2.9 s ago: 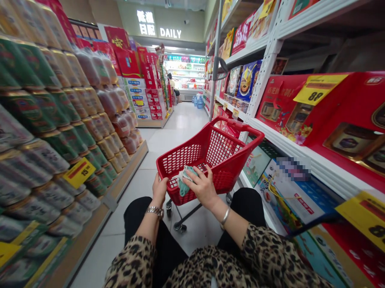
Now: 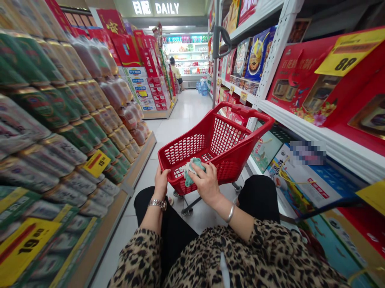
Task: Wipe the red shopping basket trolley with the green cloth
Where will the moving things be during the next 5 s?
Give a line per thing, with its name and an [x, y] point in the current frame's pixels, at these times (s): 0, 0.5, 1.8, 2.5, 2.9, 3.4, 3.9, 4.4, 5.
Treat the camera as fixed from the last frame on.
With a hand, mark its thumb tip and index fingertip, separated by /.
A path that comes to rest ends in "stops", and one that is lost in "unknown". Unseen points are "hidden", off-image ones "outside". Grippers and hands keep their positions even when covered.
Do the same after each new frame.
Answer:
red shopping basket trolley: [208, 152] [210, 152] [206, 150] [202, 152] [201, 152] [199, 153] [199, 154] [201, 154] [203, 152]
green cloth: [192, 171] [177, 182] [204, 162] [214, 151] [233, 141] [258, 123] [258, 125] [232, 143] [199, 168]
left hand: [169, 170]/[165, 161] [170, 170]/[168, 164] [173, 174]/[171, 171] [163, 169]/[165, 167] stops
right hand: [192, 175]/[186, 173] [176, 188]/[171, 186] [212, 167]/[201, 164] [223, 154]/[213, 151] [242, 144]/[232, 141] [268, 126]/[257, 121] [267, 128]/[255, 122] [239, 149]/[229, 145] [201, 173]/[195, 173]

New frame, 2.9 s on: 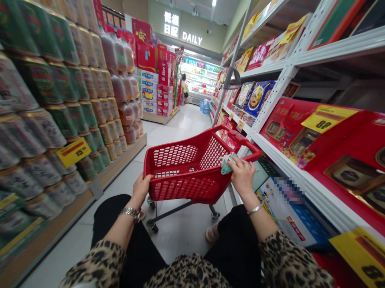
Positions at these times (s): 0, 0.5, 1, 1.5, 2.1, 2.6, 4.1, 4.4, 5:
green cloth: [227, 164] [252, 153] [252, 155] [226, 166] [188, 184] [169, 192] [201, 182] [220, 178] [238, 171]
right hand: [235, 169]/[226, 163] [261, 158]/[252, 151] [259, 159]/[250, 152] [231, 173]/[223, 167] [190, 190]/[183, 188] [166, 203]/[163, 200] [203, 188]/[197, 187] [223, 182]/[217, 181] [244, 179]/[239, 171]

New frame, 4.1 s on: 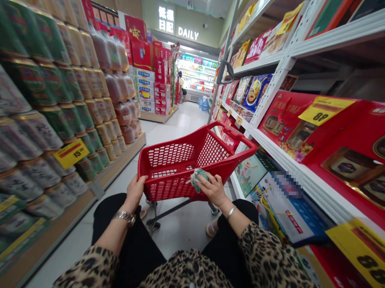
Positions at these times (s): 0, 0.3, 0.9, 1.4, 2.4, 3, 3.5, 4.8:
green cloth: [199, 179] [218, 175] [235, 167] [205, 179] [180, 194] [214, 191] [211, 174] [242, 149]
left hand: [145, 176]/[146, 175] [145, 176]/[147, 176] [145, 175]/[146, 175] [145, 176]/[147, 175] [145, 177]/[147, 176] [146, 176]/[148, 176] [145, 176]/[147, 176] [152, 162]/[152, 164]
right hand: [200, 184]/[195, 184] [220, 179]/[215, 178] [242, 174]/[236, 166] [209, 186]/[202, 180] [179, 202]/[173, 202] [216, 194]/[211, 193] [214, 183]/[206, 178] [251, 155]/[240, 148]

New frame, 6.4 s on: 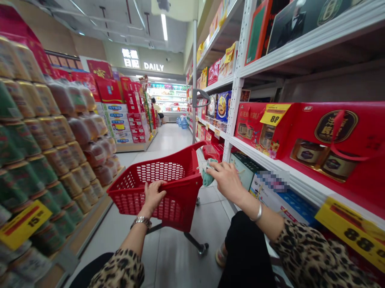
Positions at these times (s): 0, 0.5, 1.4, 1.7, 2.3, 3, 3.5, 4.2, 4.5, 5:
red shopping basket trolley: [165, 188] [152, 191] [156, 184] [155, 183] [159, 184] [179, 188] [186, 187] [180, 188] [184, 187] [177, 191]
green cloth: [208, 173] [199, 174] [189, 185] [179, 198] [177, 203] [213, 177] [232, 166] [196, 200] [165, 218] [196, 211]
left hand: [162, 192]/[166, 186] [184, 195]/[178, 179] [177, 196]/[171, 186] [163, 203]/[157, 192] [154, 210]/[147, 197] [162, 207]/[156, 192] [170, 202]/[164, 188] [162, 207]/[153, 190] [155, 202]/[149, 189] [150, 206]/[140, 190]
right hand: [219, 175]/[205, 173] [212, 175]/[198, 173] [202, 189]/[188, 186] [190, 203]/[178, 201] [183, 204]/[173, 204] [223, 176]/[210, 176] [242, 169]/[229, 164] [200, 208]/[190, 209] [166, 239]/[160, 241] [197, 221]/[192, 226]

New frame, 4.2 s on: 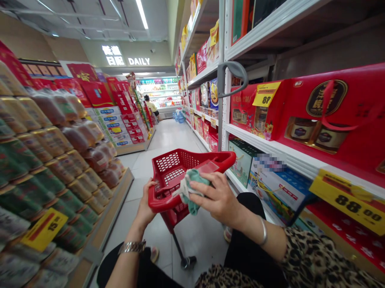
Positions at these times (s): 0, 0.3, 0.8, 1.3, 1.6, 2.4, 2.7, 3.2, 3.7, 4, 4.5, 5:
red shopping basket trolley: [180, 180] [183, 179] [178, 184] [181, 185] [182, 185] [176, 185] [178, 177] [177, 187] [175, 191] [173, 189] [175, 190] [176, 181]
green cloth: [192, 189] [166, 209] [195, 199] [230, 167] [231, 164] [184, 187] [169, 197] [186, 163] [170, 183] [190, 171] [192, 177] [199, 182]
left hand: [166, 200]/[155, 185] [157, 196]/[151, 185] [153, 200]/[142, 187] [156, 200]/[144, 185] [158, 200]/[146, 185] [156, 200]/[144, 186] [156, 200]/[144, 186] [160, 200]/[149, 187] [156, 204]/[146, 190] [154, 205]/[145, 191] [152, 203]/[139, 190] [163, 214]/[159, 192]
right hand: [197, 196]/[188, 198] [169, 227]/[163, 228] [197, 208]/[192, 212] [242, 173]/[229, 169] [241, 168]/[228, 162] [193, 187]/[178, 189] [182, 195]/[165, 199] [196, 159]/[182, 161] [177, 176]/[165, 184] [197, 167]/[187, 172] [205, 173]/[188, 174] [204, 190]/[192, 184]

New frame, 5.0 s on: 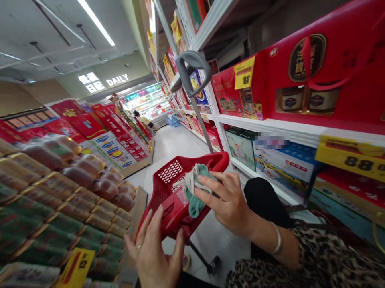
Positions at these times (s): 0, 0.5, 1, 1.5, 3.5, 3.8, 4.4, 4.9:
red shopping basket trolley: [177, 192] [182, 186] [180, 185] [174, 190] [181, 181] [186, 181] [186, 180] [185, 184]
green cloth: [197, 189] [194, 191] [201, 179] [201, 184] [183, 210] [175, 210] [193, 192] [178, 215]
left hand: [174, 229]/[162, 210] [173, 215]/[166, 203] [162, 213]/[155, 204] [131, 209]/[137, 213] [143, 206]/[133, 208] [159, 194]/[160, 196] [148, 207]/[145, 205] [137, 213]/[140, 209]
right hand: [205, 195]/[191, 193] [199, 198]/[189, 195] [206, 183]/[196, 179] [207, 187]/[197, 185] [190, 211]/[179, 209] [184, 212]/[171, 211] [200, 194]/[189, 191] [181, 220]/[171, 221]

